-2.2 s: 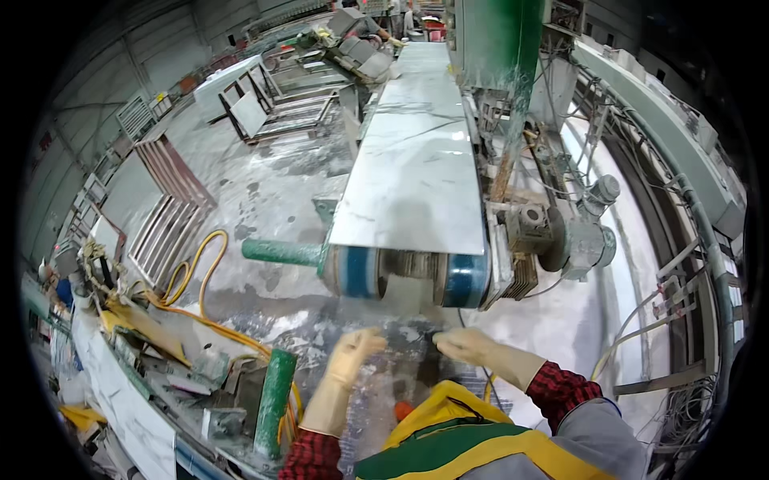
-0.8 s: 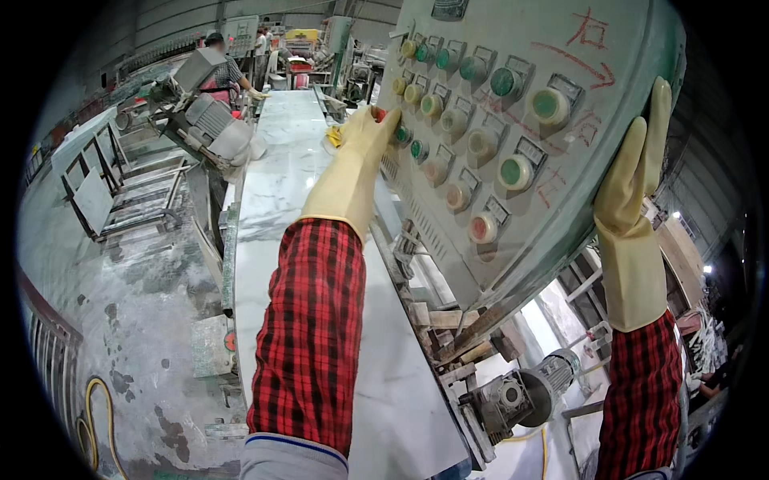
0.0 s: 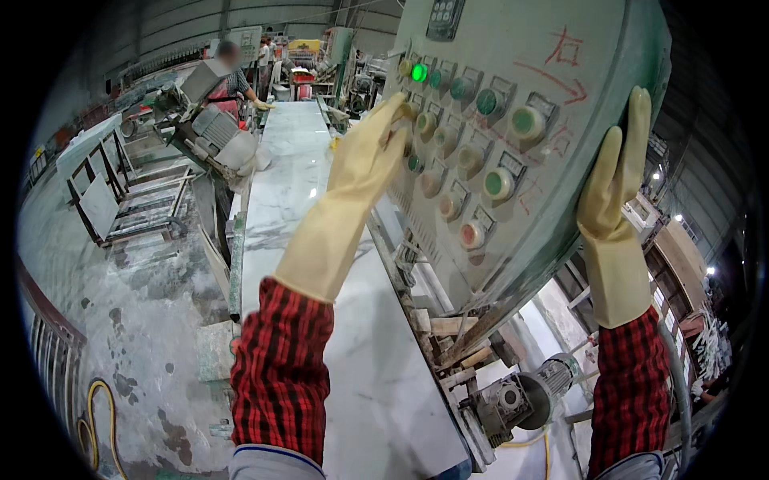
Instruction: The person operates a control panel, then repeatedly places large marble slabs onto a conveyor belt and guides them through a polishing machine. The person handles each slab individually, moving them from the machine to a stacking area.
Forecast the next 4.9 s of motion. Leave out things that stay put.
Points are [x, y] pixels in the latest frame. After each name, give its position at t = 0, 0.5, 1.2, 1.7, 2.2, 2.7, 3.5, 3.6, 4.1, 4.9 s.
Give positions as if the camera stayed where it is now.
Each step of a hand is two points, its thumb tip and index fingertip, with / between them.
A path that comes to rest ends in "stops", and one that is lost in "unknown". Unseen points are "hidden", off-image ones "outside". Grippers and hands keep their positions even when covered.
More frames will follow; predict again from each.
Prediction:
left hand: [399, 131]/[396, 92] [420, 161]/[422, 113] [395, 353]/[403, 307] unknown
right hand: [594, 129]/[622, 106] [606, 132]/[624, 120] [594, 120]/[622, 91] [403, 380]/[390, 367] outside unknown

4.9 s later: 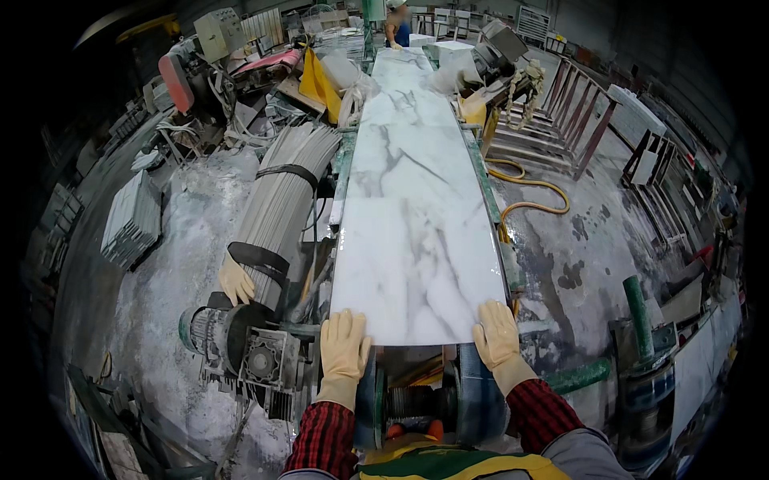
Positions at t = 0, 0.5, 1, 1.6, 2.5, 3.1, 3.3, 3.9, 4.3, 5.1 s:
white marble slab with grey veins: [417, 268] [416, 269] [417, 272] [416, 276] [416, 282] [415, 283] [412, 286] [413, 291] [412, 294] [411, 298]
left hand: [367, 339]/[360, 316] [367, 343]/[360, 319] [366, 346]/[359, 323] [366, 351]/[359, 327] [364, 356]/[358, 333] [359, 353]/[353, 330] [364, 345]/[358, 322] [364, 351]/[358, 328] [363, 354]/[357, 332] [363, 360]/[357, 336]
right hand: [478, 327]/[483, 307] [479, 330]/[485, 311] [480, 333]/[485, 314] [480, 338]/[486, 318] [481, 344]/[487, 326] [479, 340]/[482, 329] [477, 340]/[482, 328] [477, 347]/[484, 327] [477, 349]/[485, 330] [475, 355]/[484, 334]

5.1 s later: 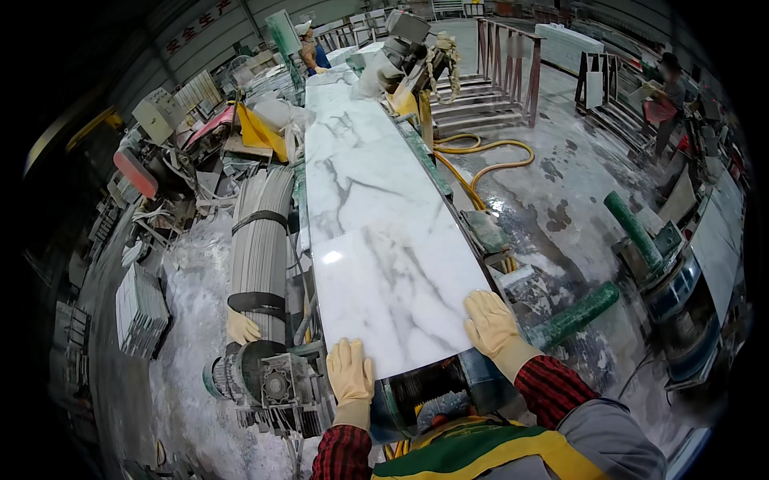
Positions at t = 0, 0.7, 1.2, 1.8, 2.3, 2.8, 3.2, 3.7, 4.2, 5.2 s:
white marble slab with grey veins: [395, 292] [393, 299] [399, 298] [397, 298] [398, 302] [405, 308] [402, 316] [401, 317] [403, 320] [406, 328]
right hand: [469, 323]/[470, 300] [463, 328]/[464, 305] [457, 326]/[459, 297] [460, 324]/[461, 300] [462, 326]/[462, 304] [468, 327]/[467, 306] [472, 329]/[471, 310] [476, 330]/[473, 314] [478, 333]/[475, 317] [479, 342]/[477, 323]

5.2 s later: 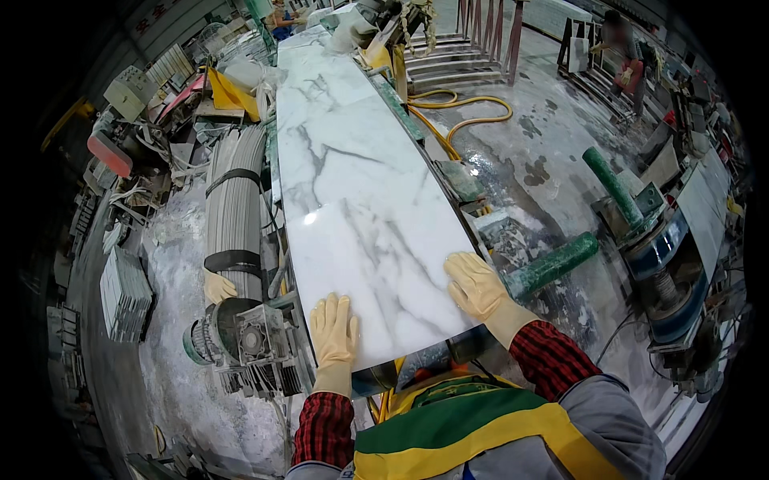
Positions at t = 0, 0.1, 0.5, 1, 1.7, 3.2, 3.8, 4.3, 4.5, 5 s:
white marble slab with grey veins: [379, 272] [379, 273] [380, 276] [384, 277] [393, 286] [407, 311] [498, 280] [638, 293] [637, 306] [656, 290]
left hand: [354, 319]/[344, 299] [354, 320]/[344, 298] [356, 322]/[345, 301] [357, 325]/[346, 304] [359, 368]/[349, 346] [359, 257]/[337, 243] [374, 263]/[365, 277] [582, 245]/[565, 252] [598, 250]/[584, 256] [643, 233]/[631, 242]
right hand: [454, 285]/[451, 266] [454, 285]/[451, 266] [456, 288]/[453, 269] [450, 295]/[449, 276] [460, 380]/[453, 374] [443, 388]/[439, 385] [528, 361]/[526, 350] [668, 329]/[665, 323] [657, 346]/[661, 339] [673, 328]/[666, 338]

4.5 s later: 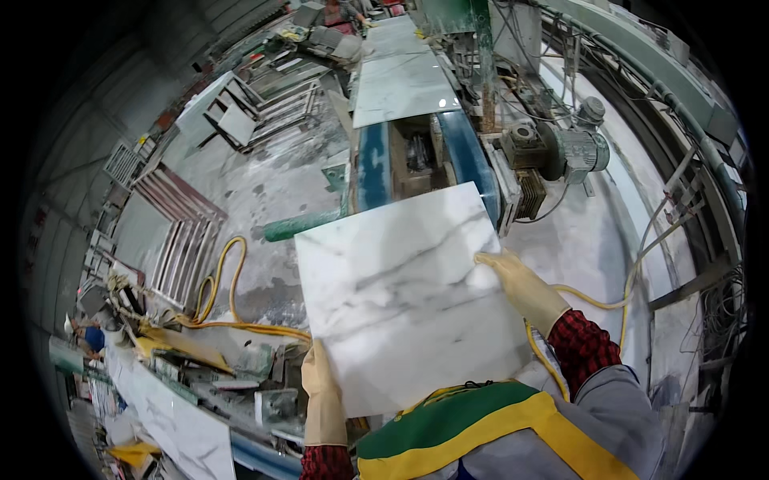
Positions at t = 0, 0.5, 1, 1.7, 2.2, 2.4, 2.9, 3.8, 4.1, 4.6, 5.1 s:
white marble slab with grey veins: [406, 298] [400, 196] [400, 153] [407, 141] [407, 142] [406, 139] [400, 129] [405, 125] [396, 116] [368, 103] [394, 129]
left hand: [313, 339]/[324, 341] [344, 236]/[353, 248] [350, 219]/[356, 231] [363, 243]/[377, 246] [372, 233]/[384, 241] [372, 226]/[384, 236] [373, 213]/[391, 236] [374, 214]/[389, 233] [378, 210]/[387, 234] [390, 252]/[400, 277] [365, 317]/[385, 329]
right hand: [477, 273]/[476, 257] [489, 203]/[499, 210] [494, 201]/[489, 200] [497, 220]/[490, 232] [475, 211]/[470, 224] [474, 209]/[471, 223] [472, 197]/[469, 220] [478, 198]/[468, 221] [465, 188]/[466, 216] [389, 197]/[383, 182] [406, 190]/[398, 181]

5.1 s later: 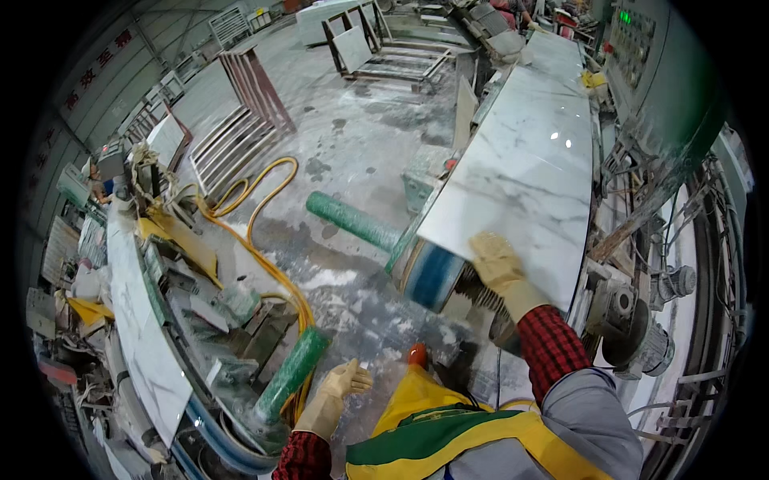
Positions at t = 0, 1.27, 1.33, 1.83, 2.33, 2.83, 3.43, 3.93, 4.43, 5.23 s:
white marble slab with grey veins: [511, 214] [483, 219] stops
left hand: [355, 356]/[367, 373] outside outside outside outside [194, 456]/[181, 448] [196, 453]/[184, 446] [199, 455]/[186, 448] [200, 457]/[187, 450] [201, 460]/[189, 454]
right hand: [476, 259]/[474, 240] [291, 422]/[288, 411] [286, 425]/[283, 415] [228, 433]/[219, 426] [204, 402]/[192, 392] [207, 400]/[198, 392] [211, 404]/[200, 395] [207, 402]/[197, 391] [210, 402]/[200, 391] [212, 406]/[201, 396]

